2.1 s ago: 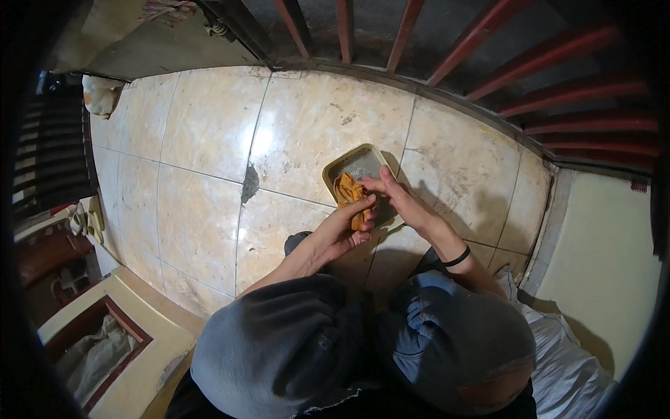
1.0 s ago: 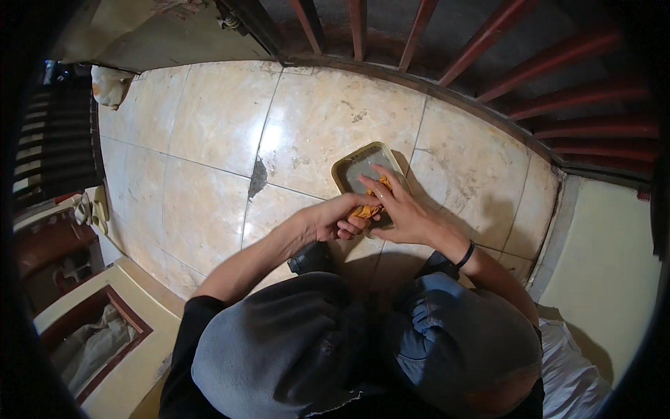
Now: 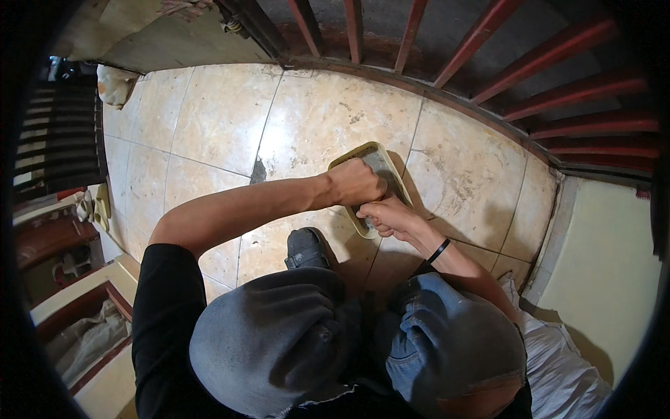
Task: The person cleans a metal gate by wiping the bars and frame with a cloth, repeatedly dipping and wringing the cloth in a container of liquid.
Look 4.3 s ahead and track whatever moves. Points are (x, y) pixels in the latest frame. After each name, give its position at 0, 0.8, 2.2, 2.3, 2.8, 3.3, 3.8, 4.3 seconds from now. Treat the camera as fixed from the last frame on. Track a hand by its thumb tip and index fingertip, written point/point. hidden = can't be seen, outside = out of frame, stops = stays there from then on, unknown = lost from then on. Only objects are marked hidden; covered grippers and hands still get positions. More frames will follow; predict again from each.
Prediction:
orange cleaning cloth: (378, 199) (331, 182) (592, 96) (632, 98) hidden hidden hidden hidden
left hand: (368, 192)/(368, 185) (324, 182)/(316, 169) (550, 115)/(530, 36) (586, 138)/(568, 91) unknown
right hand: (360, 212)/(370, 217) (351, 223)/(354, 214) unknown

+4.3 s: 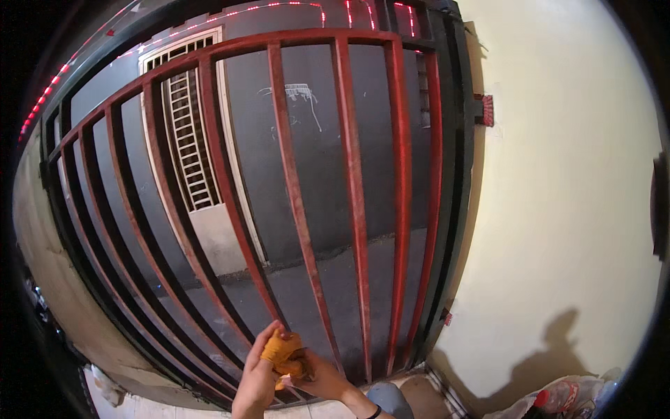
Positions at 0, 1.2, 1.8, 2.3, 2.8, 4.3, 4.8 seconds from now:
orange cleaning cloth: (286, 355) (312, 396) (381, 247) (353, 208) (369, 143) (357, 266) (362, 222)
left hand: (276, 351)/(280, 325) (299, 398)/(297, 380) outside/(277, 417) outside outside outside outside
right hand: (287, 378)/(291, 353) (309, 413)/(322, 387) (393, 255)/(386, 226) (346, 170)/(360, 161) (362, 112)/(352, 114) (362, 240)/(367, 226) (363, 204)/(374, 188)

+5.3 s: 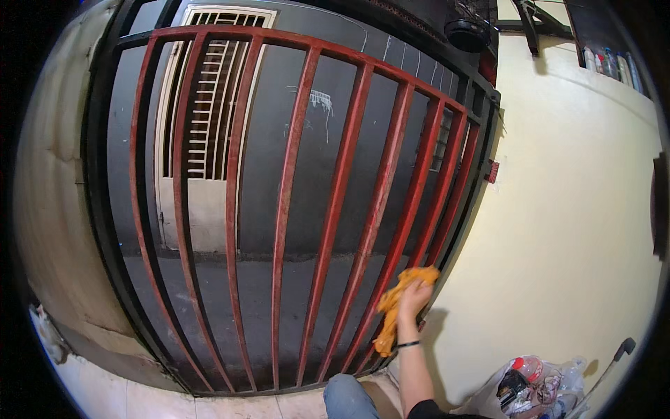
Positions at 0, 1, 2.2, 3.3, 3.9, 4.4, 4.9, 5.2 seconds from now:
orange cleaning cloth: (402, 296) (422, 144) (383, 112) (352, 253) (378, 163) (352, 279) (354, 300) (368, 279)
left hand: outside outside outside outside outside outside outside/(252, 415) (225, 386)/(218, 376)
right hand: (414, 274)/(414, 267) (420, 141)/(432, 124) (410, 74)/(400, 71) (351, 236)/(360, 223) (374, 156)/(370, 146) (352, 263)/(355, 243) (359, 285)/(350, 279) (367, 275)/(355, 269)

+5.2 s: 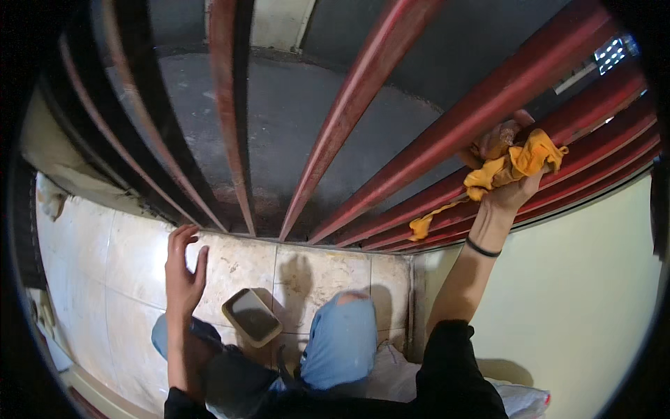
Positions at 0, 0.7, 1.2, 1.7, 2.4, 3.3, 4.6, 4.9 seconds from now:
orange cleaning cloth: (511, 166) (442, 180) (364, 266) (368, 333) (336, 319) (325, 325) (378, 305) (401, 296)
left hand: (202, 250)/(195, 231) (204, 287)/(198, 267) (234, 330)/(226, 303) (382, 312)/(390, 294) (380, 320)/(343, 309) (357, 332)/(366, 318) (400, 287)/(399, 288) (420, 297)/(417, 290)
right hand: (514, 159)/(498, 136) (444, 179)/(459, 167) (376, 258)/(376, 249) (389, 321)/(384, 296) (375, 326)/(384, 312) (353, 324)/(355, 304) (415, 308)/(384, 284) (422, 295)/(397, 272)

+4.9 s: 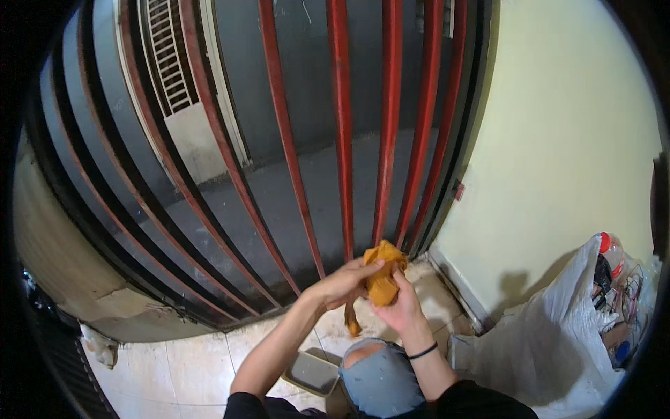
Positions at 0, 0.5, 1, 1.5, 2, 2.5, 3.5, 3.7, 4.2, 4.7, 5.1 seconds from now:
orange cleaning cloth: (382, 272) (403, 124) (391, 185) (374, 267) (373, 273) (405, 261) (405, 244) (399, 257) (392, 270) (415, 250) (402, 264)
left hand: (381, 257)/(391, 260) (244, 327)/(243, 318) (228, 348)/(227, 345) (225, 349)/(225, 348) (222, 348)/(223, 345) (206, 355)/(207, 347) (219, 335)/(219, 329) (223, 337)/(223, 333) (225, 334)/(222, 329) (215, 337)/(214, 330) (215, 339)/(212, 332)
right hand: (402, 262)/(374, 259) (392, 127)/(400, 112) (376, 190)/(386, 175) (373, 260)/(376, 254) (371, 271)/(375, 262) (404, 255)/(405, 246) (400, 243)/(407, 232) (397, 249)/(403, 242) (394, 265)/(398, 256) (408, 256)/(411, 245) (385, 279)/(396, 262)

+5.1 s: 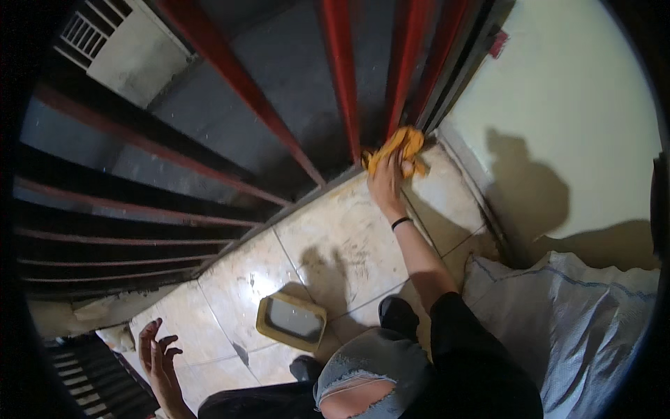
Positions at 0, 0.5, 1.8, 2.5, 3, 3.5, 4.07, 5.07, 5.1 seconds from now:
orange cleaning cloth: (399, 150) (378, 169) (413, 145) (407, 161) (418, 202) (475, 29) (436, 67) (454, 89) (441, 90)
left hand: (154, 339)/(153, 323) (157, 341)/(156, 326) (161, 337)/(162, 323) (166, 326)/(168, 313) (167, 334)/(170, 322) (168, 326)/(171, 313) (167, 330)/(168, 316) (176, 309)/(177, 298) (175, 308)/(176, 298)
right hand: (375, 172)/(389, 147) (369, 182)/(372, 166) (414, 152)/(415, 138) (399, 168)/(397, 153) (432, 180)/(430, 178) (433, 60)/(430, 40) (441, 66)/(447, 60) (444, 109)/(441, 102) (438, 105)/(442, 100)

